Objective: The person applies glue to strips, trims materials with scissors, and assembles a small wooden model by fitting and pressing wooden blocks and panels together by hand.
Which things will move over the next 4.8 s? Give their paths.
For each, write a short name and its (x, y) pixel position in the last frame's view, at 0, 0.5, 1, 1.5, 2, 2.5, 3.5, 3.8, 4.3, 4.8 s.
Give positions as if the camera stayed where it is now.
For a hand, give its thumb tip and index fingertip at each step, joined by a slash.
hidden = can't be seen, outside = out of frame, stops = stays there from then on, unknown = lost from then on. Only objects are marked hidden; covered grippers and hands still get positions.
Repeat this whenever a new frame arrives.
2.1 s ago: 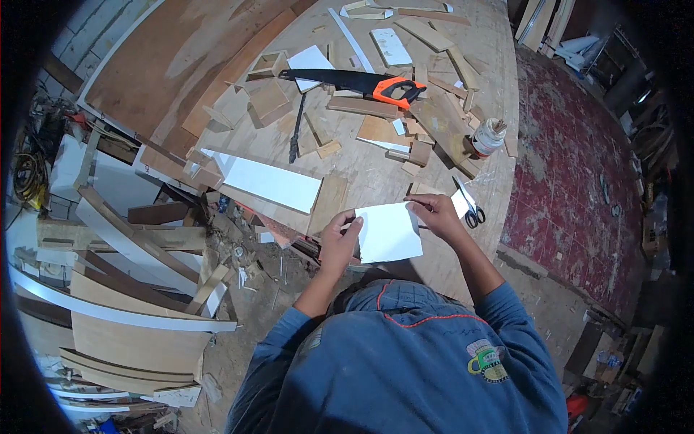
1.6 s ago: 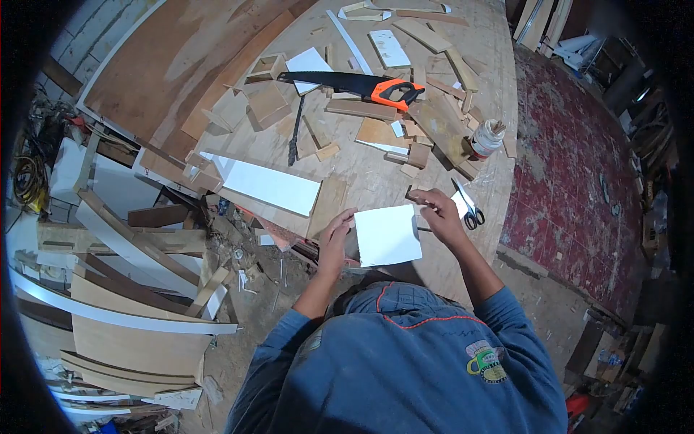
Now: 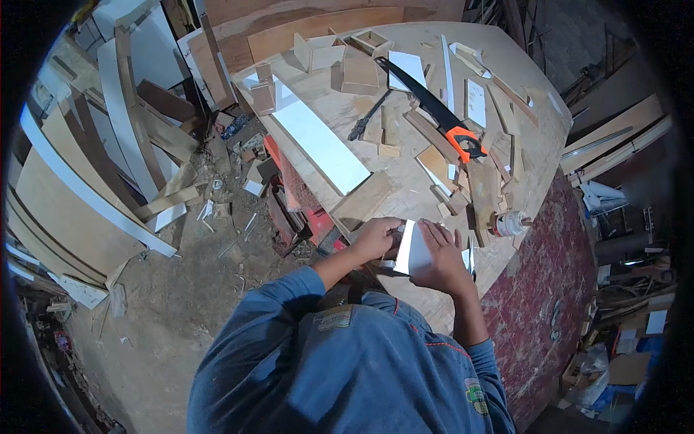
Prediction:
small wooden shelf model with white top: (411, 250) (416, 252) (428, 256) (426, 254) (424, 253) (427, 254) (420, 254) stops
left hand: (391, 236)/(404, 228) (391, 236)/(405, 214) (391, 261)/(396, 254) (390, 269)/(396, 263) (388, 268)/(392, 264) (393, 260)/(392, 263) (400, 248)/(401, 253) (400, 248)/(401, 251) (402, 249)/(403, 251) (387, 240)/(390, 243)
right hand: (418, 278)/(422, 223) (416, 284)/(432, 222) (439, 295)/(459, 253) (437, 291)/(438, 271) (436, 291)/(435, 275) (443, 284)/(439, 275) (447, 241)/(443, 236) (448, 239)/(443, 236) (445, 238)/(441, 236) (454, 240)/(450, 234)

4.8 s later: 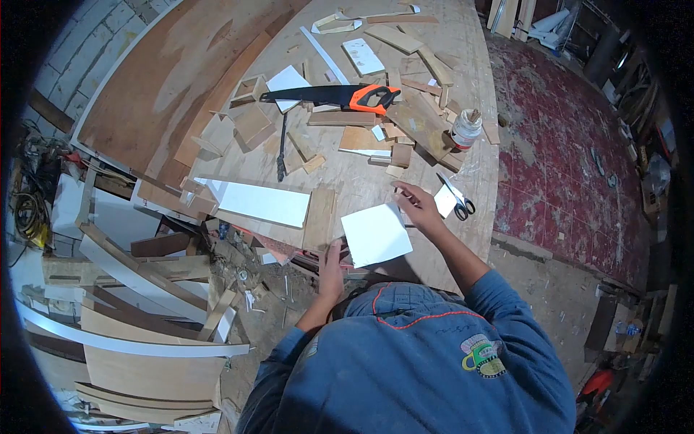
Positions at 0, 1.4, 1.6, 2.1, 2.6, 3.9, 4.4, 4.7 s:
small wooden shelf model with white top: (376, 235) (349, 165) (337, 141) (330, 128) (347, 139) (224, 147) (230, 144) (236, 146)
left hand: (339, 243)/(349, 242) (316, 182)/(327, 174) (302, 161)/(315, 152) (292, 143)/(310, 137) (306, 161)/(312, 155) (227, 170)/(227, 166) (234, 167)/(235, 165) (241, 170)/(242, 165)
right hand: (394, 200)/(392, 195) (391, 159)/(386, 167) (384, 129)/(379, 138) (383, 124)/(373, 133) (391, 126)/(386, 135) (447, 199)/(444, 200) (442, 201)/(440, 201) (420, 203)/(418, 204)

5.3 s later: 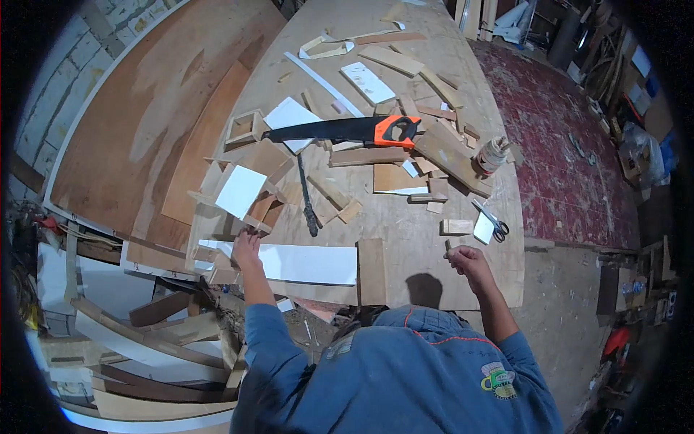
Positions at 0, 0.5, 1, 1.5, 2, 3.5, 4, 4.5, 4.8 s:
large yellow-stained wooden block: (450, 156) (450, 156) (450, 156) (450, 156) (450, 156) (424, 123) stops
short thick wooden block: (458, 227) (458, 227) (458, 227) (458, 227) (458, 227) (458, 227) (455, 230) (444, 235) (441, 232)
left hand: (241, 232)/(243, 229) (331, 258)/(329, 254) (427, 266)/(428, 267) (472, 235)/(479, 230) (500, 216)/(500, 213) (457, 183)/(460, 187) (457, 230)/(454, 239) (452, 274)/(445, 275) outside/(511, 424)
right hand: (452, 253)/(446, 257) (454, 261)/(454, 263) (479, 268)/(479, 264) (506, 235)/(504, 226) (505, 204)/(504, 201) (446, 134)/(441, 126) (470, 242)/(467, 220) (455, 243)/(457, 230) (450, 240)/(453, 228)

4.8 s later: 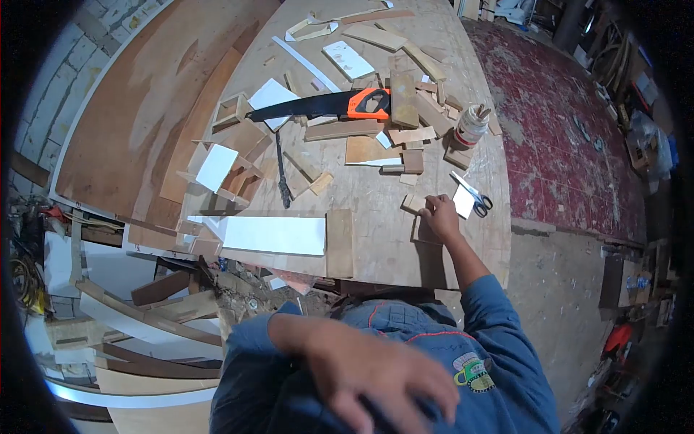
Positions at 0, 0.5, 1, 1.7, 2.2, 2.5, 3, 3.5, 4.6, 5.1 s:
left hand: outside/(420, 429) outside outside (481, 368)/(508, 355) (502, 215)/(523, 181) (445, 141)/(458, 122) (398, 162)/(397, 166) (405, 150)/(400, 164) (388, 182)/(383, 181) (327, 207)/(324, 208)
right hand: (422, 212)/(427, 200) (423, 213)/(430, 201) (424, 213)/(430, 200) (426, 217)/(430, 203) (421, 193)/(423, 188) (367, 129)/(364, 122) (367, 118)/(367, 115) (367, 83)/(367, 79) (406, 158)/(398, 140) (410, 187)/(401, 169)

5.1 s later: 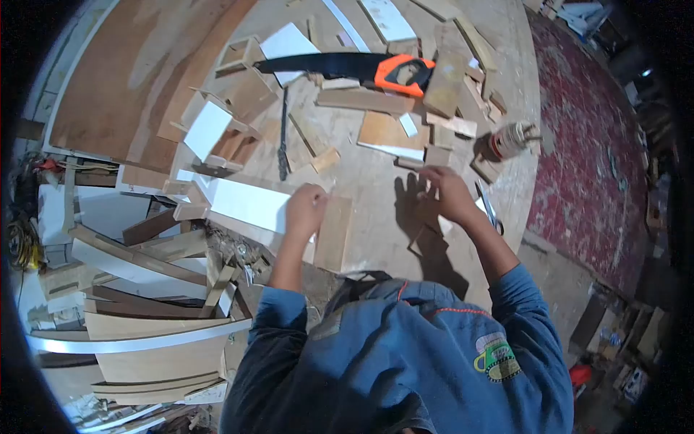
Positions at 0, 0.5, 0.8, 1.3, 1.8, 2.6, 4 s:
short thick wooden block: (427, 214) (433, 206) (442, 196) (449, 204) (454, 178) (396, 157) (337, 175)
small brown plywood square: (437, 158) (437, 158) (437, 158) (437, 158) (437, 158) (375, 193) (380, 216)
small narrow dark wooden block: (410, 164) (410, 164) (410, 164) (410, 164) (410, 167) hidden (386, 190)
left hand: (325, 198)/(322, 197) (324, 207)/(320, 208) (303, 197)/(301, 186) (331, 164)/(319, 132) (403, 189)/(405, 158) (380, 185)/(378, 171) (382, 213)/(382, 193)
right hand: (424, 197)/(421, 173) (428, 242)/(429, 218) (421, 232)/(431, 208) (429, 244)/(437, 219) (456, 190)/(462, 169) (399, 166)/(401, 147) (421, 167)/(422, 166)

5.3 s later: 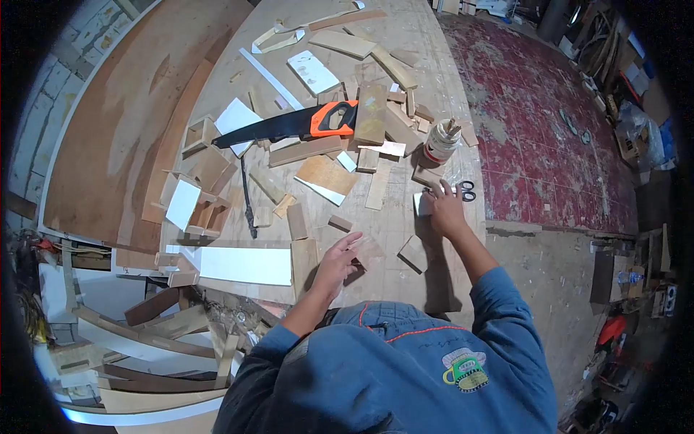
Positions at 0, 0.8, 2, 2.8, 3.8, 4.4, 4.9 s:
small brown plywood square: (368, 253) (357, 246) (355, 247) (365, 247) (361, 245) (368, 235) (369, 239)
thin rectangular plywood strip: (378, 184) (384, 204) (370, 214) (356, 222) (367, 209) stops
left hand: (356, 253)/(360, 237) (344, 245)/(347, 231) (358, 236)/(362, 218) (365, 252)/(365, 239) (368, 234)/(370, 226) stops
right hand: (436, 212)/(428, 195) (406, 208)/(402, 200) (394, 233)/(389, 222) (396, 240)/(383, 225) (401, 237)/(387, 215) (393, 235)/(387, 217) (395, 226)/(389, 219)

